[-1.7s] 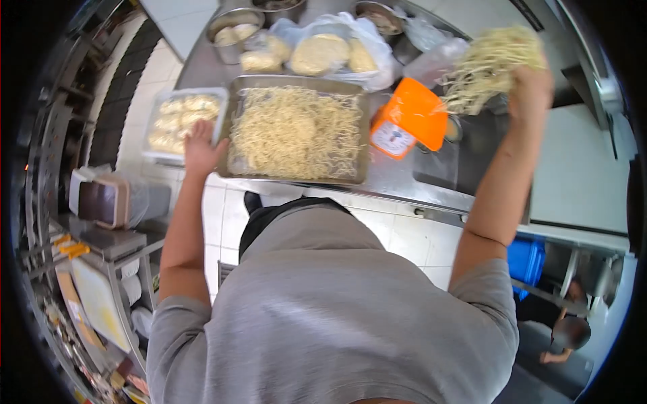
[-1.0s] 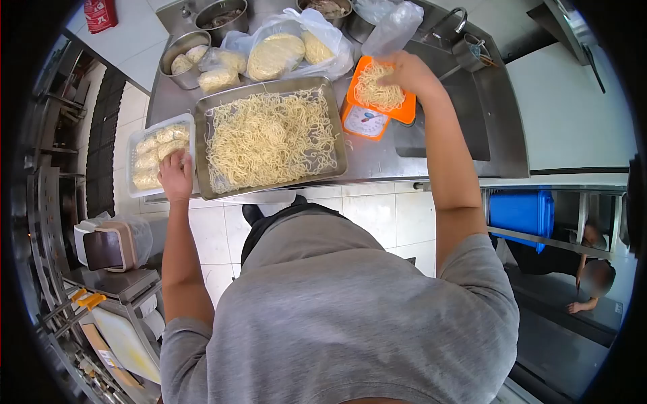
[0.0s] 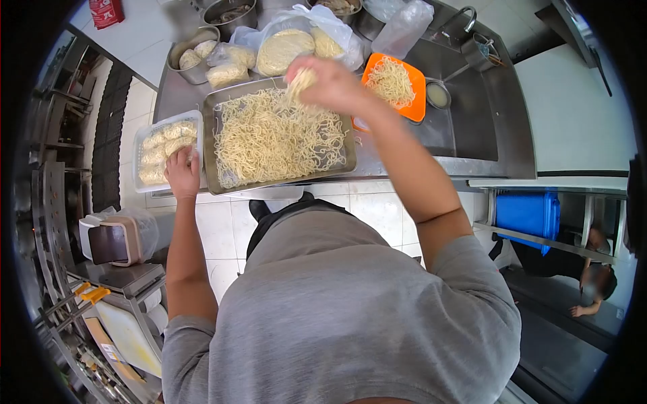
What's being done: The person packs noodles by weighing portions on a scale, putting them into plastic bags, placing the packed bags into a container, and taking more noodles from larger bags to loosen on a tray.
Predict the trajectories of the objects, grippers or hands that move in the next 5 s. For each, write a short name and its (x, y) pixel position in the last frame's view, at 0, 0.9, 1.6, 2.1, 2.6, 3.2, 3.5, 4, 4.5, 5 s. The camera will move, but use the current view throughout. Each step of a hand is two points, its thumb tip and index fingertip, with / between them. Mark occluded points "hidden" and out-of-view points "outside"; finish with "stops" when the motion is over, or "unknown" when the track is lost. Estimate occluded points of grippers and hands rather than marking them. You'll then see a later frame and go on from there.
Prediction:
small handful of loose noodles: hidden hidden (280, 142) (327, 50) hidden hidden hidden hidden hidden hidden
clear plastic portion bag: hidden hidden hidden hidden hidden hidden hidden (404, 26) (410, 22) (390, 43)
left hand: (196, 155)/(189, 148) (196, 154)/(189, 147) (197, 149)/(190, 143) (196, 150)/(189, 144) (196, 151)/(189, 144) (196, 150)/(189, 144) (196, 150)/(189, 144) (196, 151)/(189, 144) (196, 150)/(189, 145) (224, 124)/(204, 104)
right hand: (306, 97)/(292, 82) (402, 63)/(409, 55) (287, 152)/(282, 147) (343, 48)/(336, 31) (406, 84)/(406, 67) (424, 64)/(423, 47) (420, 20)/outside outside outside outside

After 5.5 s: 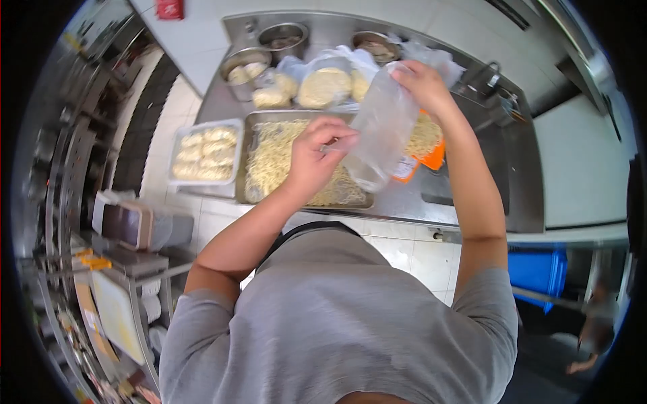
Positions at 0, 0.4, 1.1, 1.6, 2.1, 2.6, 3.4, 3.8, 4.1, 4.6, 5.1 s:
portion of loose yellow noodles: (425, 136) (425, 136) (403, 127) (425, 119) (335, 145) (331, 137) hidden hidden hidden hidden hidden
clear plastic portion bag: (382, 126) (326, 113) (331, 146) (319, 155) (329, 187) (331, 146) (332, 138) (326, 137) (328, 121) (262, 122) (245, 140)
left hand: (346, 141)/(343, 121) (321, 153)/(311, 138) (296, 157)/(300, 158) (296, 158)/(310, 144) (334, 174)/(341, 165) (326, 139)/(337, 112) (322, 146)/(321, 113) (314, 142)/(306, 113) (316, 129)/(315, 110) (234, 121)/(252, 127) (248, 157)/(242, 128)
right hand: (397, 71)/(402, 65) (342, 148)/(342, 124) (398, 138)/(409, 118) (423, 119)/(421, 109) (332, 152)/(341, 131) (332, 145)/(330, 141) (340, 127)/(336, 110) (342, 140)/(339, 122) (336, 141)/(355, 94) (278, 113)/(271, 106) (260, 112)/(260, 117)

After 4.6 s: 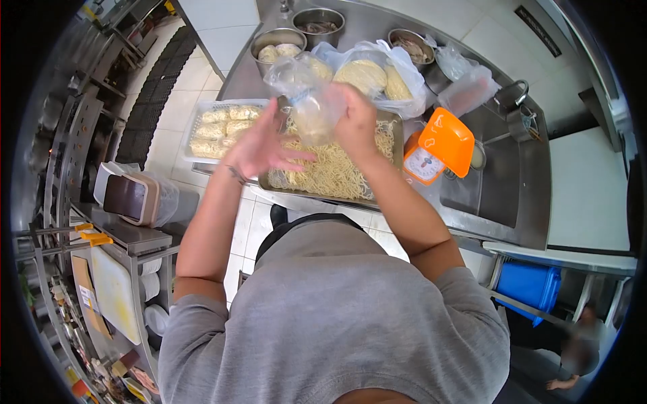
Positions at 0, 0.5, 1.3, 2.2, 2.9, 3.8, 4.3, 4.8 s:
clear plastic portion bag: (313, 109) (295, 127) (261, 124) (248, 151) (220, 117) (219, 146) (221, 136) (221, 136)
left hand: (282, 103)/(295, 111) (288, 143)/(283, 110) (248, 108)/(258, 113) (232, 121)/(229, 115) (217, 137)/(213, 125) (210, 153)/(209, 132) (208, 138)/(203, 118) (220, 136)/(209, 112)
right hand: (331, 102)/(324, 93) (304, 97)/(302, 102) (263, 86)/(260, 95) (236, 136)/(243, 120) (211, 107)/(215, 94) (209, 130)/(209, 128) (225, 107)/(220, 96) (308, 74)/(315, 56)

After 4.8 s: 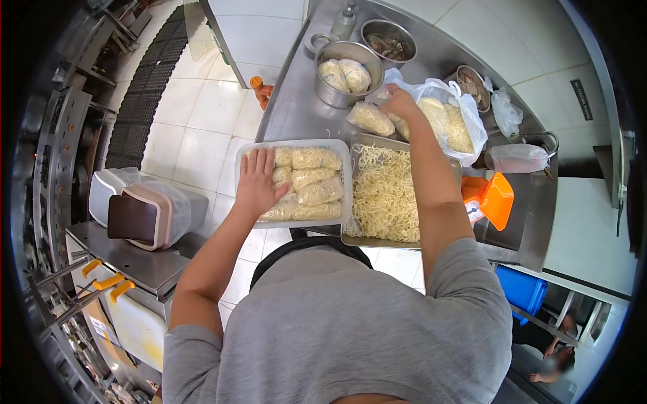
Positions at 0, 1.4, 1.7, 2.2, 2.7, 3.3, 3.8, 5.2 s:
small packed bag of noodles: (371, 119) (337, 158) (333, 153) (308, 120) stops
small knotted bag of noodles: (401, 125) (362, 116) (374, 109) (518, 191) (501, 200) (506, 209) (502, 202) (355, 119)
left hand: (287, 183)/(269, 150) (328, 178)/(324, 136) (321, 177)/(322, 134) (317, 190)/(308, 153) (365, 240)/(368, 223) (397, 269)/(400, 255) (396, 271)/(399, 257) (287, 169)/(287, 144)
right hand: (380, 107)/(387, 84) (366, 125)/(375, 104) (375, 123)/(385, 100) (511, 188)/(520, 189) (498, 198)/(501, 192) (529, 213)/(536, 203) (498, 198)/(502, 190) (328, 181)/(326, 165)

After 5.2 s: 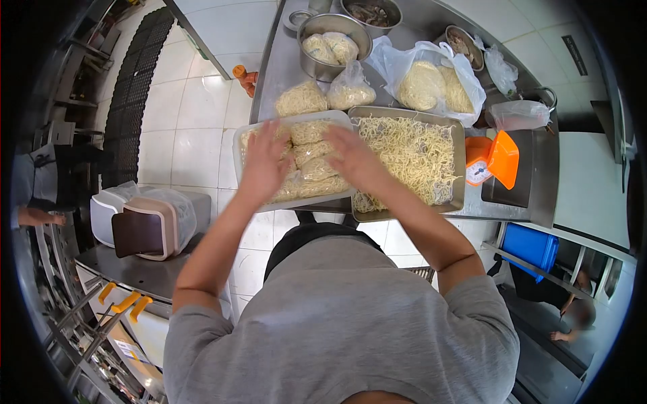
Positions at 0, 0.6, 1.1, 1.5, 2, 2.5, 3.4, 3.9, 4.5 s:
wrapped bundle of noodles: (318, 49) (318, 49) (316, 46) (318, 76) (310, 137) (300, 133) (335, 128) (311, 127) (322, 130)
wrapped bundle of noodles: (341, 47) (341, 47) (341, 47) (341, 47) (341, 47) (327, 45) (326, 166) (338, 170) (329, 162)
large handful of loose noodles: hidden hidden hidden hidden hidden hidden hidden (383, 153) (410, 171)
left hand: (287, 153)/(282, 127) (339, 168)/(332, 137) (336, 167)/(330, 136) (293, 158)/(290, 138) (307, 145)/(308, 123) (350, 136)/(347, 113) (334, 140)/(328, 116) (350, 149)/(345, 120) (406, 201)/(413, 173)
right hand: (332, 158)/(326, 142) (367, 122)/(369, 106) (308, 55)/(319, 46) (320, 82)/(324, 65) (328, 143)/(311, 123) (330, 56)/(333, 33) (337, 176)/(322, 154) (378, 172)/(376, 147) (413, 181)/(413, 153)

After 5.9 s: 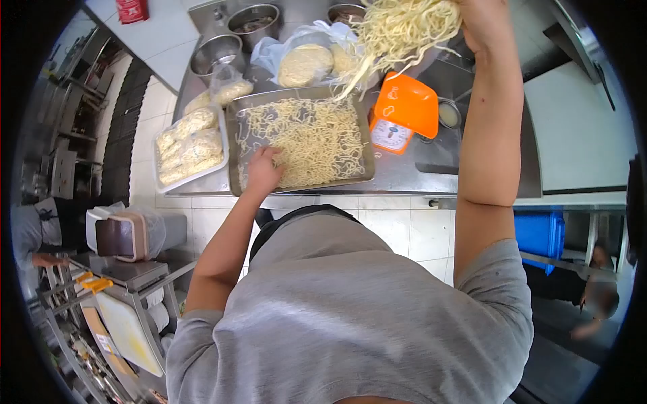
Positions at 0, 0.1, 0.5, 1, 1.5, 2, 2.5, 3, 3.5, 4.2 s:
large handful of loose noodles: (404, 30) (428, 35) (374, 45) (299, 85) (295, 58) (294, 138) (367, 39) (434, 65) (402, 101) (410, 103)
left hand: (282, 167)/(277, 152) (280, 169)/(275, 154) (332, 109)/(313, 79) (253, 90)/(254, 88) (278, 114)/(273, 101) (285, 147)/(288, 117) (266, 152)/(268, 137) (261, 167)/(261, 148) (265, 170)/(268, 150) (265, 173)/(265, 154)
right hand: outside outside (387, 26)/outside (306, 67)/(305, 48) (292, 48)/(282, 29) (304, 148)/(299, 128) (397, 14)/outside (453, 65)/(449, 37) (415, 111)/(409, 88) (430, 103)/(425, 83)

